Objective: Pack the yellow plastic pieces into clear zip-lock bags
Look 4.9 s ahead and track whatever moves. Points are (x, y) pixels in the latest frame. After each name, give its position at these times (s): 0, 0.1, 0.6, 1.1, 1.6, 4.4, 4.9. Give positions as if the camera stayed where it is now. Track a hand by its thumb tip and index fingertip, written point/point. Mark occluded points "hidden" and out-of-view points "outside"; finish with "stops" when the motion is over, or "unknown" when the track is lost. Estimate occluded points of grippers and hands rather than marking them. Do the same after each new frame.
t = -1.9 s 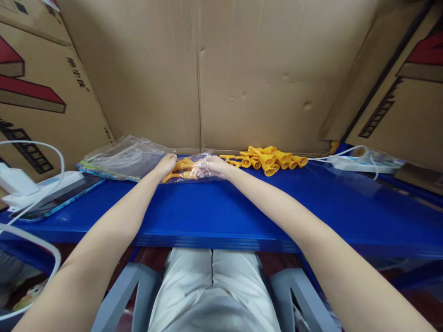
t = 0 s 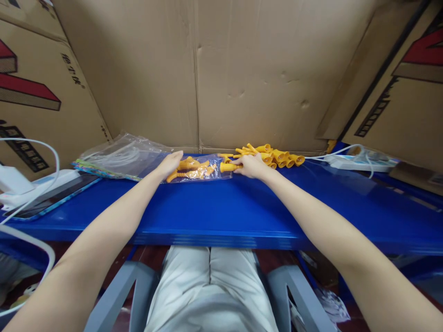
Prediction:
yellow plastic horn piece: (229, 167) (226, 169) (218, 165) (219, 169) (215, 160) (211, 159) (203, 165)
left hand: (182, 152)/(184, 151) (183, 153)/(186, 155) (186, 152)/(191, 158) (186, 154)/(190, 157) (190, 160)/(192, 158) unknown
right hand: (235, 171)/(229, 166) (231, 175)/(226, 170) (225, 169)/(219, 164) (224, 174)/(219, 173) (223, 165)/(218, 161) (217, 172)/(217, 168) (210, 169)/(207, 169)

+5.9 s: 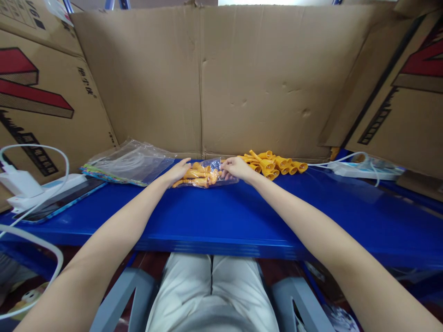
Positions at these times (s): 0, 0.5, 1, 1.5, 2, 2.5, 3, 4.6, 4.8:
clear zip-lock bag with colorful header: (201, 173) (191, 173) (194, 174) (200, 185) (208, 187) (208, 184) (208, 186) (207, 188) (213, 177)
left hand: (192, 163)/(191, 158) (184, 167)/(186, 169) (186, 158)/(187, 160) (188, 165)/(185, 172) (201, 168)/(198, 171) (197, 162)/(199, 165) unknown
right hand: (220, 166)/(221, 169) (219, 173)/(218, 174) (222, 164)/(227, 176) (222, 165)/(221, 167) (228, 168)/(227, 166) (228, 168)/(228, 167) (226, 170)/(226, 167) (208, 169)/(207, 173) (219, 160)/(216, 162)

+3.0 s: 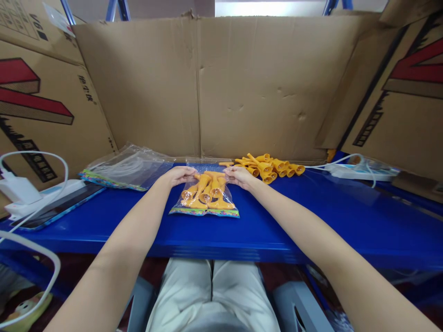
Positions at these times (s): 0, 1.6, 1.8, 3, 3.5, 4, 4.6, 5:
clear zip-lock bag with colorful header: (206, 190) (206, 192) (211, 182) (309, 166) (309, 168) (309, 169) stops
yellow plastic horn piece: hidden hidden hidden hidden hidden hidden (303, 167) (291, 168)
right hand: (225, 173)/(225, 171) (207, 172)/(206, 177) (217, 164)/(215, 166) (313, 166)/(317, 160) unknown

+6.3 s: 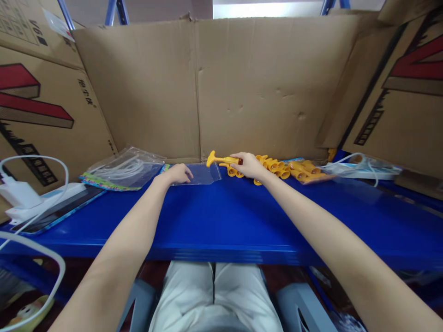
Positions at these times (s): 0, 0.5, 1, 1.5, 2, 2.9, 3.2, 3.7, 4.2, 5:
yellow plastic horn piece: (223, 160) (226, 176) (223, 180) (223, 180) (219, 177) (192, 177) (183, 175) (186, 176) stops
left hand: (186, 181)/(193, 179) (196, 181)/(194, 175) (209, 177)/(204, 179) (206, 180)/(205, 182) (212, 177)/(211, 179) (170, 162)/(167, 166) (167, 163)/(166, 165) (178, 163)/(182, 162) (182, 172)/(183, 166) (183, 173)/(183, 166)
right hand: (232, 165)/(228, 157) (235, 179)/(228, 176) (233, 184)/(227, 180) (233, 184)/(227, 182) (220, 180)/(216, 178) (204, 181)/(201, 177) (191, 179)/(192, 173) (195, 179)/(191, 171) (267, 150)/(263, 149) unknown

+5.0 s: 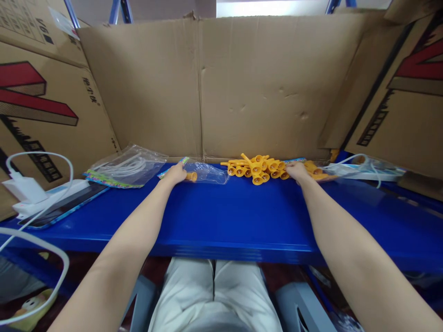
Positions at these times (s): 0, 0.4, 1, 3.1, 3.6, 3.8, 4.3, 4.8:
yellow plastic horn piece: (284, 170) (284, 170) (281, 154) (198, 174) (194, 170) stops
left hand: (185, 171)/(184, 165) (186, 171)/(185, 163) (184, 171)/(184, 165) (179, 163)/(181, 168) (179, 163)/(182, 167) (181, 163)/(183, 167) (181, 164)/(182, 168) (194, 168)/(197, 169)

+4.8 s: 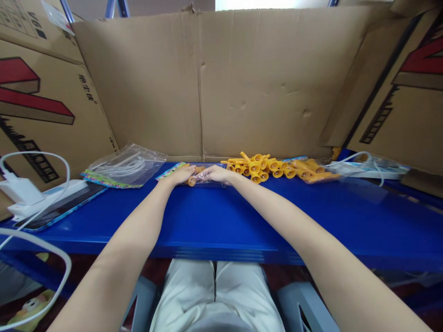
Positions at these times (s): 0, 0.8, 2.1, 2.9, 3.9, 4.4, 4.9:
yellow plastic horn piece: (190, 181) (188, 179) (188, 179) (185, 182) (182, 184) (185, 183) (185, 182)
yellow plastic horn piece: (289, 172) (284, 169) (253, 137) (218, 179) (207, 172) (201, 172) (201, 171)
left hand: (194, 167)/(197, 168) (189, 168)/(189, 165) (189, 168)/(191, 168) (188, 165)/(189, 169) (183, 162)/(185, 166) (181, 161)/(183, 166) (178, 160)/(180, 163)
right hand: (202, 181)/(195, 180) (279, 173)/(282, 169) (248, 143)/(251, 121) (228, 185)/(227, 184) (216, 175)/(215, 174) (212, 179)/(204, 174) (211, 179)/(205, 178)

